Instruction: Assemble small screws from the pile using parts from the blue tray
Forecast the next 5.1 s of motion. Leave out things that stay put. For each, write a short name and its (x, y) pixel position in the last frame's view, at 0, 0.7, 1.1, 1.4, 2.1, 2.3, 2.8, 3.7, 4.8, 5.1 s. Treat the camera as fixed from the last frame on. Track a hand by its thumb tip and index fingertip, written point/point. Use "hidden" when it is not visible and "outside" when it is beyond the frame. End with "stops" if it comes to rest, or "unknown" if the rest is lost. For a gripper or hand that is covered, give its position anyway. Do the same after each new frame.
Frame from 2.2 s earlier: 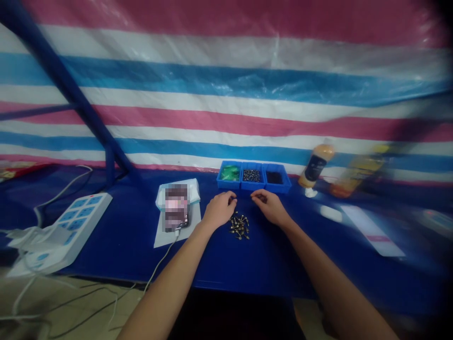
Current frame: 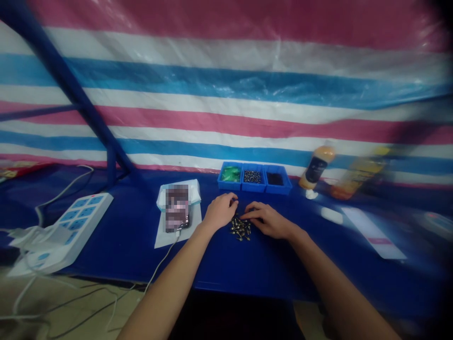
right hand: (252, 220)/(240, 220) (251, 217)/(244, 211) (250, 213)/(245, 211) (254, 204)/(249, 205) (272, 185)/(268, 188) (263, 198)/(262, 198) (247, 213)/(233, 215) (250, 209)/(251, 207) (254, 210)/(252, 204) (253, 215)/(251, 215)

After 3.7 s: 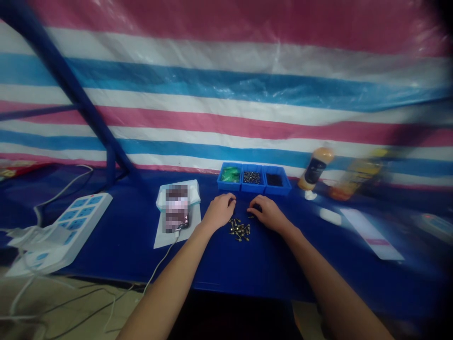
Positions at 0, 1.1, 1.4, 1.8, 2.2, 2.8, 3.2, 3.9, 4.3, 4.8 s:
left hand: (235, 201)/(237, 199) (236, 202)/(238, 199) (236, 202)/(237, 199) (236, 202)/(237, 199) (237, 203)/(237, 200) (238, 203)/(237, 200) (237, 203)/(238, 200) (222, 196)/(229, 193) (227, 198)/(232, 196) (231, 199)/(234, 197)
right hand: (250, 210)/(250, 207) (253, 211)/(252, 204) (252, 216)/(250, 215) (254, 207)/(251, 206) (263, 204)/(267, 210) (261, 209)/(266, 214) (259, 196)/(262, 197) (246, 214)/(232, 215) (251, 208)/(246, 210) (257, 208)/(244, 205)

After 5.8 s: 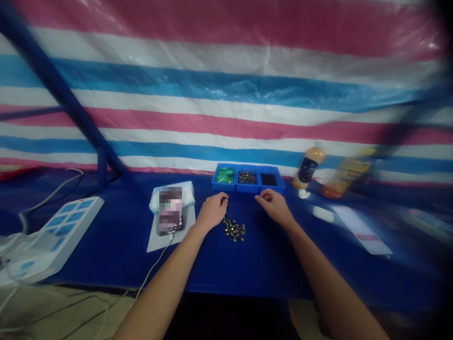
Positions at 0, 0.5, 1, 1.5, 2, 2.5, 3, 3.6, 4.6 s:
right hand: (257, 196)/(261, 198) (241, 218)/(229, 220) (241, 219)/(231, 214) (235, 217)/(234, 217) (241, 202)/(238, 201) (255, 195)/(254, 193) (253, 179)/(249, 179) (249, 181)/(250, 183) (238, 220)/(228, 221)

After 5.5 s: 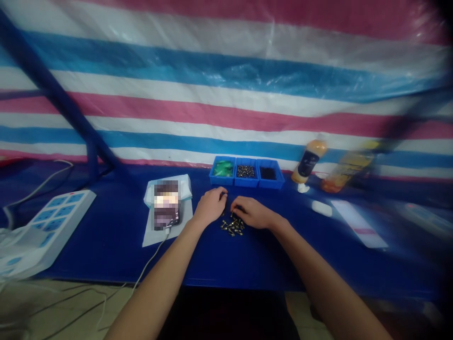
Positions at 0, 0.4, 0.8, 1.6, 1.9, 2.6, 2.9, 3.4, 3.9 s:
right hand: (236, 210)/(232, 212) (248, 201)/(248, 203) (250, 202)/(254, 203) (240, 222)/(236, 218) (239, 218)/(237, 218) (247, 206)/(244, 204) (249, 201)/(244, 199) (252, 198)/(247, 196) (251, 203)/(255, 209)

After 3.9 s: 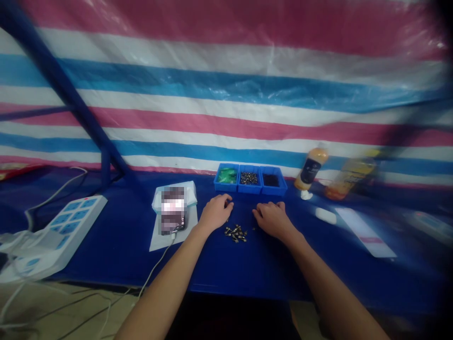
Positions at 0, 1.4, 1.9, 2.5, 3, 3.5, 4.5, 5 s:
right hand: (254, 210)/(259, 215) (251, 210)/(249, 208) (255, 197)/(256, 207) (242, 238)/(239, 228) (245, 222)/(241, 222) (250, 208)/(245, 205) (252, 218)/(254, 213) (251, 215)/(253, 214)

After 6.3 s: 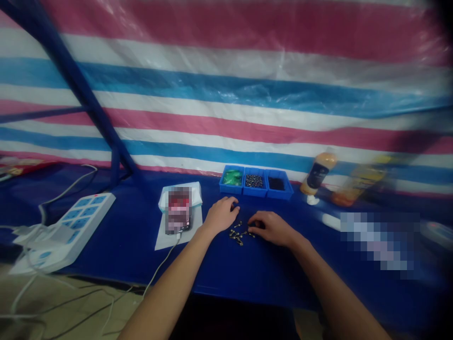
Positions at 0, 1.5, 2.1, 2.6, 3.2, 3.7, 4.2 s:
right hand: (250, 230)/(249, 225) (260, 207)/(260, 202) (259, 225)/(255, 223) (258, 211)/(253, 209) (267, 196)/(266, 196) (247, 232)/(241, 226) (253, 225)/(247, 223)

